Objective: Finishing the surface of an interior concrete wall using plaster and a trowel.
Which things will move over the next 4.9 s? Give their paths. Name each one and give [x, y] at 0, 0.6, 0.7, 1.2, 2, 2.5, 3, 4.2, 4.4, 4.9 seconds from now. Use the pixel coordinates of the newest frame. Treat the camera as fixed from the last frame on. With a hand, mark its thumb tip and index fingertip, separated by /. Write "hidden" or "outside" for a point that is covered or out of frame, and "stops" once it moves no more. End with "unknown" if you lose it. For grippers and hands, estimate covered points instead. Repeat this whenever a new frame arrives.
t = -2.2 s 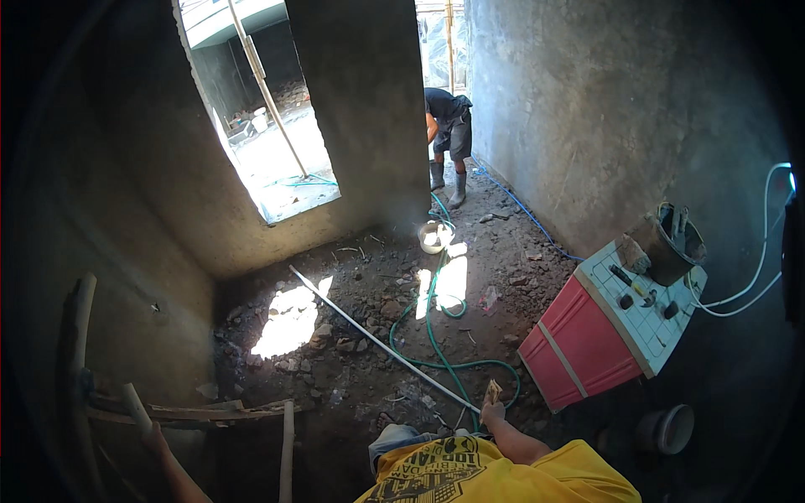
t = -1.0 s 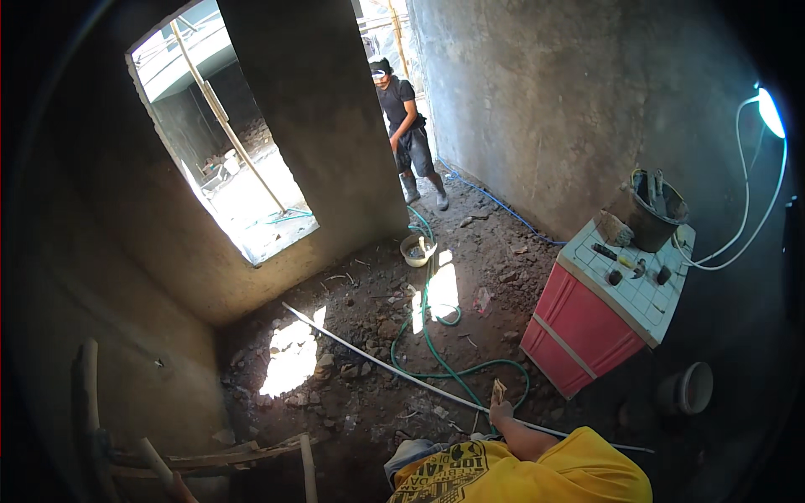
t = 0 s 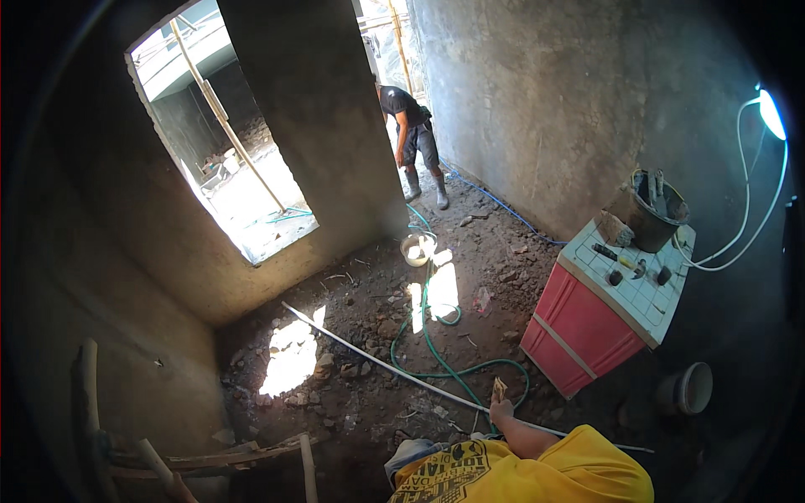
wooden-handled plastering trowel: [498, 390] [500, 392] [501, 392] [502, 392] [501, 391] [502, 391] [500, 389] [473, 404] [450, 409] [392, 437]
left hand: [173, 471]/[167, 475] [173, 476]/[168, 481] [173, 476]/[168, 481] [174, 476]/[168, 480] [173, 472]/[167, 476] [174, 476]/[168, 480] [173, 474]/[167, 478] [176, 475]/[175, 483] [176, 476]/[178, 485] [182, 477]/[186, 481]
right hand: [494, 395]/[497, 405] [496, 396]/[497, 406] [498, 396]/[498, 406] [497, 395]/[501, 406] [497, 394]/[503, 405] [496, 395]/[503, 404] [497, 394]/[503, 401] [470, 402]/[478, 414] [446, 408]/[456, 418] [384, 437]/[395, 438]

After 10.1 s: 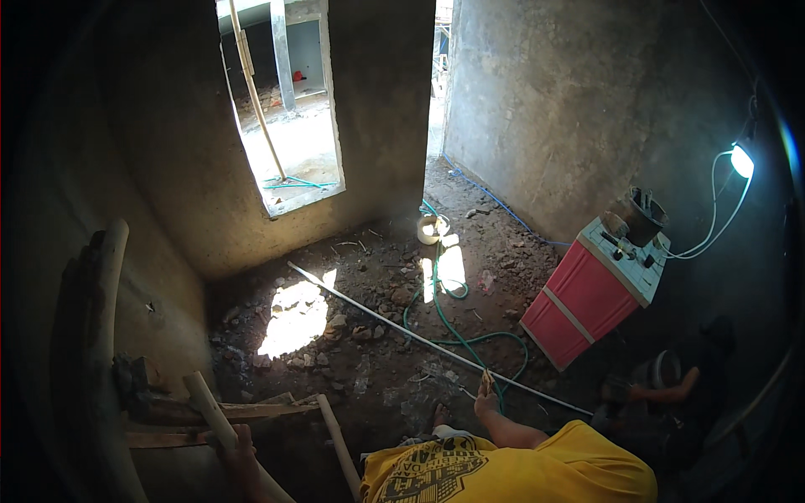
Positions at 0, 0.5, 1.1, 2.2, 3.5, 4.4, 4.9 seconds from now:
wooden-handled plastering trowel: [485, 384] [484, 384] [482, 383] [494, 391] [514, 400] [533, 426] [521, 413]
left hand: [242, 428]/[238, 430] [242, 427]/[239, 430] [243, 428]/[238, 430] [250, 426]/[248, 436] [236, 422]/[236, 429] [231, 409]/[231, 419] [232, 410]/[233, 421]
right hand: [483, 387]/[484, 393] [483, 386]/[484, 391] [480, 385]/[480, 393] [490, 393]/[492, 403] [513, 404]/[514, 407] [530, 427]/[520, 440] [520, 415]/[514, 427]

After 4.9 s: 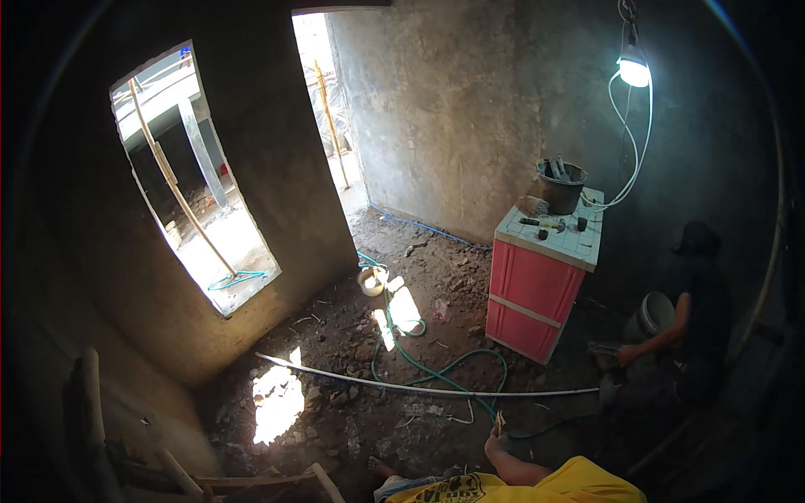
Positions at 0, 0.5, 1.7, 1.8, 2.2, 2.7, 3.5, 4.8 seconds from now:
wooden-handled plastering trowel: [498, 425] [505, 429] [502, 431] [498, 431] [486, 433] [467, 432] [453, 438] [454, 440]
right hand: [495, 428]/[498, 440] [499, 433]/[502, 445] [497, 434]/[501, 443] [495, 435]/[500, 442] [485, 439]/[489, 437] [467, 441]/[471, 441] [455, 449]/[459, 445] [454, 447]/[458, 448]

